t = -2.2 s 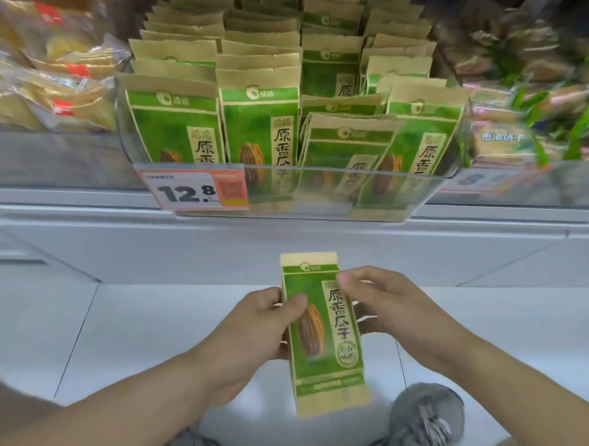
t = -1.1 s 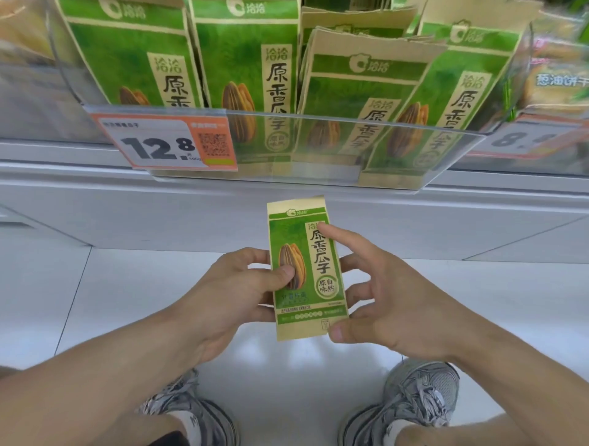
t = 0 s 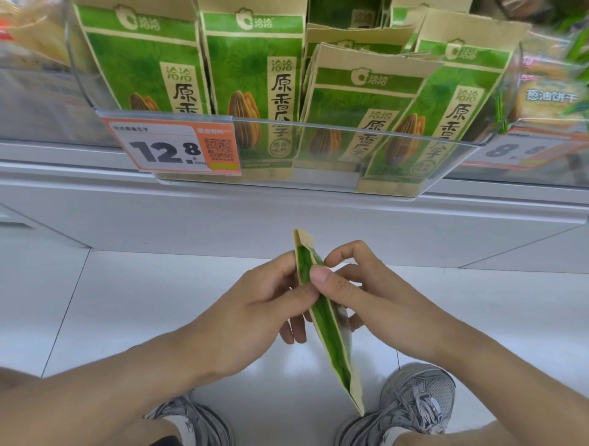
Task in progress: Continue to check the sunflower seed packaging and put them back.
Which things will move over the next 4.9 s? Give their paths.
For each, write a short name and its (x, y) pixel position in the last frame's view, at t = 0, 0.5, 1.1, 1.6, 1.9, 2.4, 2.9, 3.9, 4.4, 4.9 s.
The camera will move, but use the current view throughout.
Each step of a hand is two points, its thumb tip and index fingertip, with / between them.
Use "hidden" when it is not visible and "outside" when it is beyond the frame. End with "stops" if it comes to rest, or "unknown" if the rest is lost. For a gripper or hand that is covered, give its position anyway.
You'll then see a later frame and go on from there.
green sunflower seed packet: (328, 319) (335, 323) (339, 287) (339, 285) (319, 286) (305, 310) (298, 314) (293, 287) (315, 287) (313, 275)
left hand: (319, 284)/(326, 288) (325, 296)/(332, 301) (335, 338)/(317, 343) (342, 330)/(321, 329) (314, 300)/(310, 279) (326, 264)/(339, 260) (301, 245)/(332, 293) (275, 212)/(332, 233) (287, 243)/(301, 253) (288, 238)/(302, 245)
right hand: (324, 277)/(323, 265) (323, 273)/(321, 275) (344, 240)/(339, 258) (339, 232)/(330, 252) (316, 272)/(326, 256) (331, 250)/(307, 279) (304, 280)/(312, 294) (288, 358)/(292, 237) (330, 283)/(324, 227) (335, 321)/(328, 222)

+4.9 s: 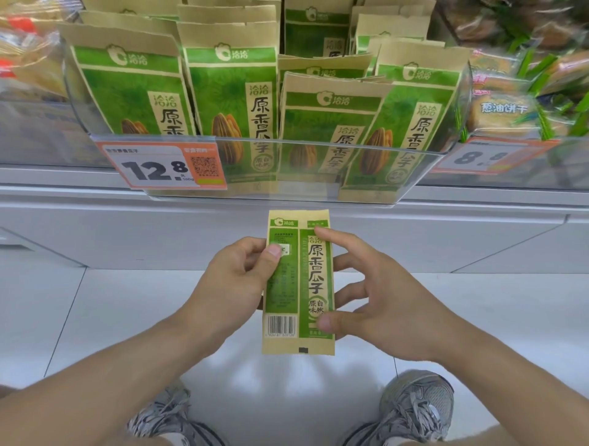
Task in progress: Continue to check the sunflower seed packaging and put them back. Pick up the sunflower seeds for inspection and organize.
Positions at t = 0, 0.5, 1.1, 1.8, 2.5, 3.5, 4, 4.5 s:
green sunflower seed packet: (299, 281) (300, 281) (311, 274) (368, 211) outside (330, 36) stops
green sunflower seed packet: (316, 35) (316, 35) (316, 35) (316, 35) (316, 35) (316, 35) (316, 23) (324, 0)
left hand: (274, 246)/(288, 253) (280, 250)/(290, 259) (300, 249)/(287, 204) (359, 245)/(351, 229) (303, 108)/(299, 52) (364, 86)/(320, 42) (360, 89)/(317, 53) (355, 92)/(306, 38)
right hand: (321, 324)/(310, 230) (327, 346)/(315, 231) (311, 325)/(319, 238) (388, 236)/(390, 171) outside (338, 1)/(340, 39) (332, 24)/outside outside

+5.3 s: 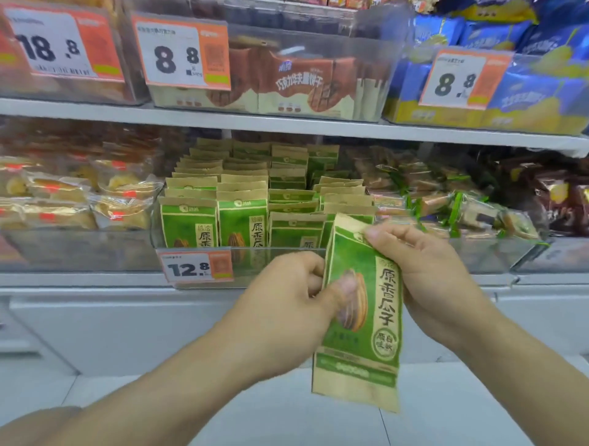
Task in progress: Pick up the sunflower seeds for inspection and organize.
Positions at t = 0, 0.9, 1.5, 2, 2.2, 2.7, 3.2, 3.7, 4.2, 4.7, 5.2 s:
green sunflower seed packet: (361, 311) (249, 214) (272, 322) outside outside outside outside outside outside outside outside
left hand: (356, 267)/(353, 284) (239, 221)/(242, 206) (242, 281)/(264, 301) outside outside outside outside outside outside outside/(284, 428) outside
right hand: (366, 228)/(359, 232) (287, 267)/(294, 227) (284, 397)/(296, 278) outside/(281, 445) outside outside outside outside outside/(312, 442) outside outside

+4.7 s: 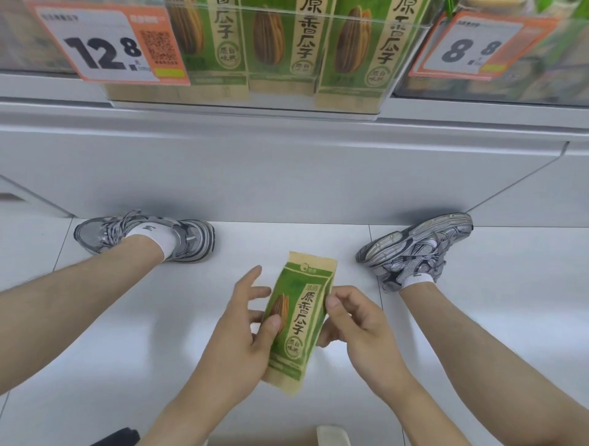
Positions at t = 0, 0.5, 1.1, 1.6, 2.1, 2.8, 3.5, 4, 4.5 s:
green sunflower seed packet: (298, 320) (316, 327) (278, 328) (277, 325) (299, 320) (294, 317) (292, 293) (352, 19) outside
left hand: (275, 313)/(272, 271) (308, 320)/(323, 305) (267, 300)/(291, 296) (259, 294)/(288, 293) (280, 297)/(297, 303) (276, 309)/(287, 306) (315, 286)/(282, 250) outside outside
right hand: (330, 297)/(318, 298) (326, 300)/(318, 329) (283, 367)/(283, 306) (289, 367)/(281, 308) (315, 311)/(327, 269) (316, 346)/(311, 286) (292, 317)/(294, 287) outside unknown

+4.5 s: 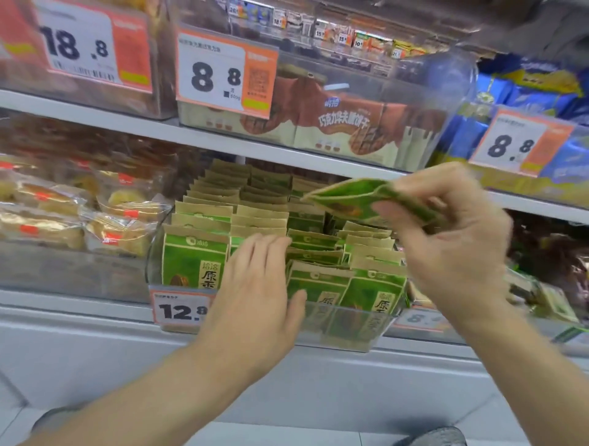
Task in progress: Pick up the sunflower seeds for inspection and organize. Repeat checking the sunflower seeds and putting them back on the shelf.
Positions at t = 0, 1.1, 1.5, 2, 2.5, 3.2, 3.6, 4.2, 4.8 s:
green sunflower seed packet: (373, 202) (316, 231) hidden hidden hidden hidden hidden hidden hidden
green sunflower seed packet: (306, 221) (306, 221) (313, 213) (314, 226) (299, 337) (141, 300) (236, 318) (312, 287) (275, 367)
left hand: (304, 288)/(291, 238) (315, 263)/(302, 233) (308, 265)/(302, 241) (304, 268)/(294, 236) (267, 333)/(288, 309) (88, 293)/(126, 290) (190, 317)/(215, 322) (285, 261)/(292, 268) (266, 376)/(254, 365)
right hand: (391, 222)/(409, 210) (302, 216)/(309, 223) (314, 220)/(320, 215) (322, 213)/(322, 215) (336, 268)/(338, 257) (152, 297)/(179, 263) (244, 359)/(259, 283) (332, 285)/(324, 252) (281, 406)/(311, 318)

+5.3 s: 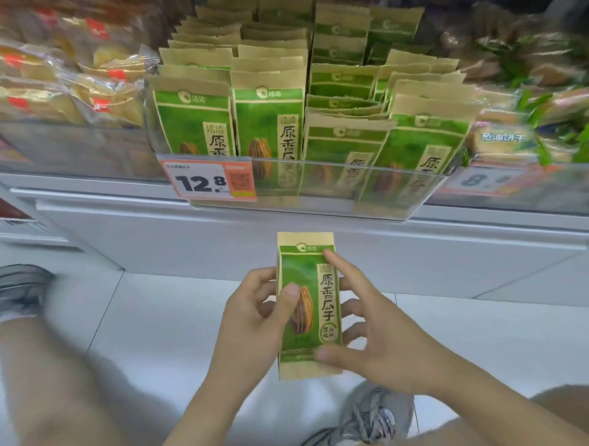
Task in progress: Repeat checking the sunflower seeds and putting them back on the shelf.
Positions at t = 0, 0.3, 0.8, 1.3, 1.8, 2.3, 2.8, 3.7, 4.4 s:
green sunflower seed packet: (309, 304) (322, 332) (332, 335) (341, 309) (333, 311) (306, 327) (313, 350) (290, 334) (290, 334)
left hand: (294, 282)/(294, 273) (289, 271)/(300, 296) (303, 290)/(311, 309) (349, 339)/(353, 358) (355, 330)/(342, 338) (290, 307)/(282, 273) (304, 298)/(332, 301) (270, 291)/(298, 301) (287, 289)/(314, 294)
right hand: (313, 350)/(319, 250) (308, 289)/(298, 255) (316, 279)/(296, 286) (334, 259)/(325, 272) (317, 269)/(324, 267) (313, 295)/(321, 299) (314, 289)/(312, 311) (304, 376)/(280, 318) (292, 378)/(277, 297)

